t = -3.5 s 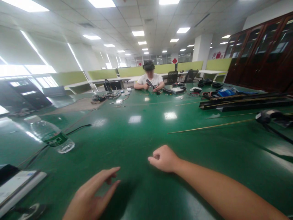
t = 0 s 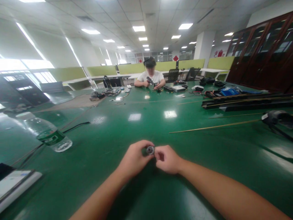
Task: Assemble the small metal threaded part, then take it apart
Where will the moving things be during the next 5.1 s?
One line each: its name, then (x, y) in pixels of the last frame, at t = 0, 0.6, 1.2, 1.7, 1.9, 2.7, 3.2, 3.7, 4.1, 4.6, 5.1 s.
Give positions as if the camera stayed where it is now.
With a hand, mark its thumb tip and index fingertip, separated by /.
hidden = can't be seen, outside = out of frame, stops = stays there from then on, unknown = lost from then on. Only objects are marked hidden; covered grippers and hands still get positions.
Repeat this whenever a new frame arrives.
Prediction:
small metal threaded part: (150, 150) (149, 152) (148, 151) (146, 151) (147, 152) (149, 153) (149, 154) (150, 160) (149, 161) (147, 150) (147, 150)
left hand: (150, 154)/(152, 148) (149, 155)/(155, 149) (150, 155)/(154, 148) (149, 154)/(154, 150) (149, 156)/(154, 147) (150, 156)/(154, 151) (149, 157)/(154, 152) (151, 166)/(157, 162) (148, 170)/(155, 166) (149, 156)/(153, 150) (149, 155)/(150, 151)
right hand: (158, 163)/(161, 162) (154, 165)/(160, 163) (153, 166)/(159, 164) (152, 168)/(159, 164) (153, 168)/(159, 163) (150, 161)/(159, 163) (150, 162)/(159, 164) (156, 155)/(155, 152) (155, 154)/(153, 154) (155, 156)/(152, 147) (154, 155)/(152, 152)

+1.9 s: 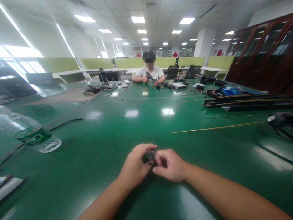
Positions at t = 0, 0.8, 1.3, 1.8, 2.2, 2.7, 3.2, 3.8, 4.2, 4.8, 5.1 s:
small metal threaded part: (151, 157) (153, 158) (153, 159) (156, 168) (154, 169) (151, 154) stops
left hand: (151, 159)/(156, 148) (151, 159)/(156, 154) (151, 160)/(156, 154) (153, 170)/(160, 167) (150, 176)/(158, 171) (151, 159)/(155, 152) (151, 158)/(151, 153) stops
right hand: (155, 172)/(162, 168) (152, 164)/(162, 167) (152, 165)/(161, 168) (159, 158)/(158, 155) (158, 158)/(156, 158) (157, 158)/(154, 149) (156, 158)/(153, 154) (155, 159)/(153, 155) (155, 158)/(154, 155) (155, 156)/(154, 155) (155, 155)/(154, 154)

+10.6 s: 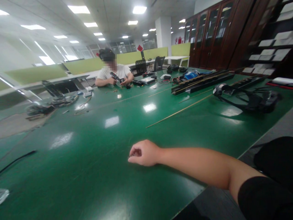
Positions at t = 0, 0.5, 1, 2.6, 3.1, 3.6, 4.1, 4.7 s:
small metal threaded part: hidden hidden hidden outside outside (46, 214) (128, 157) (131, 159)
right hand: (127, 162)/(131, 158) (128, 162)/(130, 158) (127, 161)/(130, 160) (129, 181)/(129, 175) (130, 181)/(130, 176) (130, 178)/(128, 171) (136, 160)/(135, 157) (135, 163)/(137, 159)

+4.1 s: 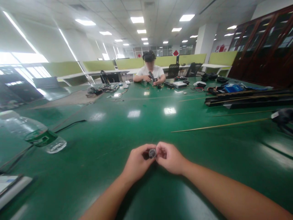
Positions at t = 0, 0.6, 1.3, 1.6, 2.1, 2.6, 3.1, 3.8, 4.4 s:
left hand: (155, 156)/(159, 149) (155, 159)/(159, 153) (152, 155)/(155, 149) (154, 156)/(156, 150) (156, 156)/(156, 149) (156, 157)/(156, 151) (155, 158)/(156, 152) (155, 157)/(155, 151) (152, 156)/(153, 149)
right hand: (158, 160)/(158, 156) (157, 162)/(160, 159) (158, 158)/(156, 150) (160, 156)/(157, 147) (157, 155)/(154, 152) (157, 156)/(155, 154) (157, 157)/(156, 155) (156, 157)/(157, 155) (156, 154)/(158, 153)

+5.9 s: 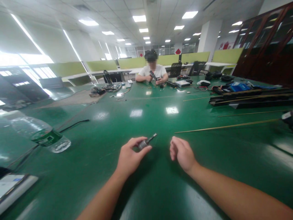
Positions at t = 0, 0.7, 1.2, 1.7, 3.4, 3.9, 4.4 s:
small metal threaded part: (145, 144) (106, 160) (82, 178) outside outside hidden hidden
left hand: (150, 147)/(147, 141) (115, 164)/(109, 159) unknown
right hand: (172, 137)/(172, 148) (167, 140)/(172, 153) (164, 141)/(170, 154) (160, 147)/(168, 158) (153, 175)/(163, 172) (153, 175)/(163, 172) (157, 171)/(165, 170)

